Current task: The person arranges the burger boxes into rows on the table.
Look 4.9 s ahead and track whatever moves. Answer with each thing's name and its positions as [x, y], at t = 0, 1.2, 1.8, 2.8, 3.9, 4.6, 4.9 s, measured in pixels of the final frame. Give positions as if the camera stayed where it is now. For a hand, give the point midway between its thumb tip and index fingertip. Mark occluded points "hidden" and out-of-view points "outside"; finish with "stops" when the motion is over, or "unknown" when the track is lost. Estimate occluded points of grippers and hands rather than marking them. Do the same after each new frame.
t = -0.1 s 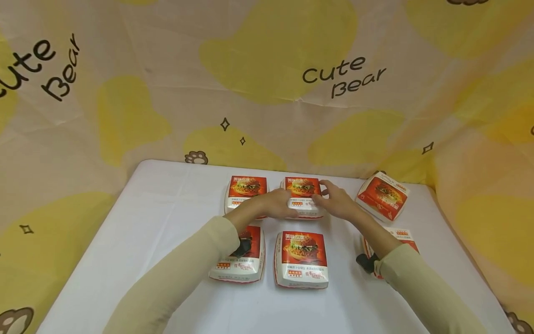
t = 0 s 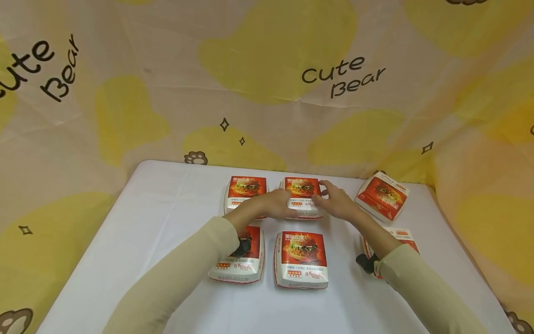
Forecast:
red and white burger box: [392, 252] [392, 252] [392, 252] [384, 253] [367, 257] stops
left hand: [292, 211] [313, 204] [337, 233] [360, 268] [365, 282] [369, 275] [369, 278]
right hand: [313, 189] [355, 198] [395, 225] [386, 231] [367, 232] stops

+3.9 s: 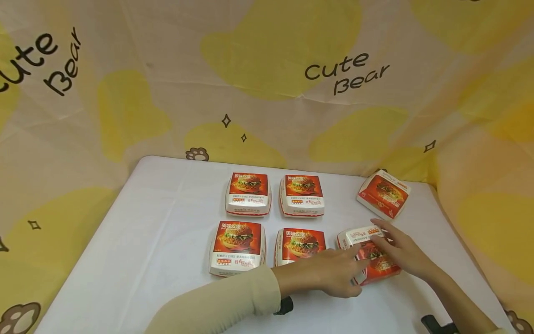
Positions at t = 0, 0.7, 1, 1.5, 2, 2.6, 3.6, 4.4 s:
right hand: [368, 229] [372, 234] [370, 233] [381, 232] [374, 233] [375, 237] [373, 238] [371, 239]

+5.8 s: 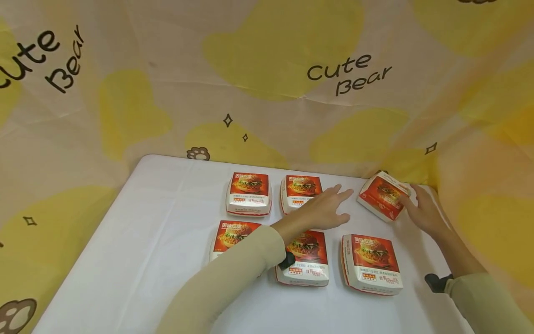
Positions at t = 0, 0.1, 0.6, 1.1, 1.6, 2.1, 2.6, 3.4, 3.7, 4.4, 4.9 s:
red and white burger box: [384, 196] [384, 196] [384, 196] [375, 198] [364, 202] [362, 203] [361, 204] [360, 205] stops
left hand: [349, 203] [351, 201] [355, 197] [357, 199] [359, 210] [362, 215] [365, 221] [359, 224] [365, 226] [359, 223] [356, 225]
right hand: [403, 188] [406, 188] [403, 186] [389, 190] [374, 194] [371, 196] [370, 200] stops

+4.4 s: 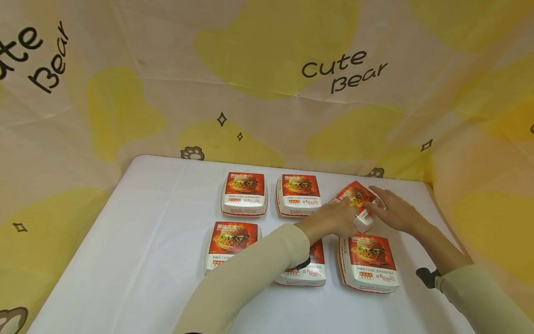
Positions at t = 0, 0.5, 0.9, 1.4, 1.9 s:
left hand: [356, 222] [353, 224] [351, 218] [349, 214] [349, 213]

